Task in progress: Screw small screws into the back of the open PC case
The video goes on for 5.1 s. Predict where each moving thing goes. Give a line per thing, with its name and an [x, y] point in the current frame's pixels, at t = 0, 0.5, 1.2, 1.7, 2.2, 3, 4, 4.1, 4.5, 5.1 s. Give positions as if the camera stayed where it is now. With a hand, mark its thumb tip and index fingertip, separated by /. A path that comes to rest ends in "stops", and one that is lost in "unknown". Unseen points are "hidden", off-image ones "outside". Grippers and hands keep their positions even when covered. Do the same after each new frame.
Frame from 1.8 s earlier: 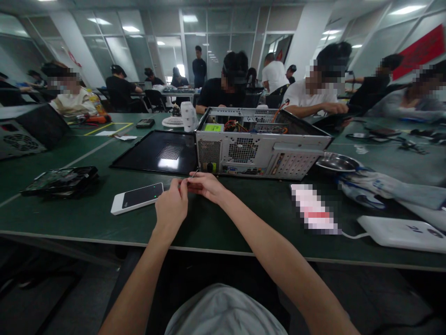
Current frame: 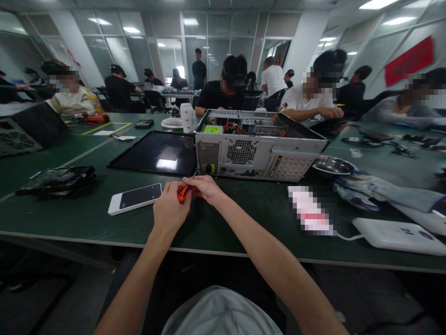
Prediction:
right hand: [181, 180]/[186, 182] [184, 185]/[186, 181] [186, 182]/[187, 182] [189, 184]/[189, 181] [186, 183]/[189, 181] [186, 182]/[191, 181] [189, 181]/[190, 179] [189, 182]/[190, 178] [184, 178]/[189, 179] [185, 180]/[188, 179]

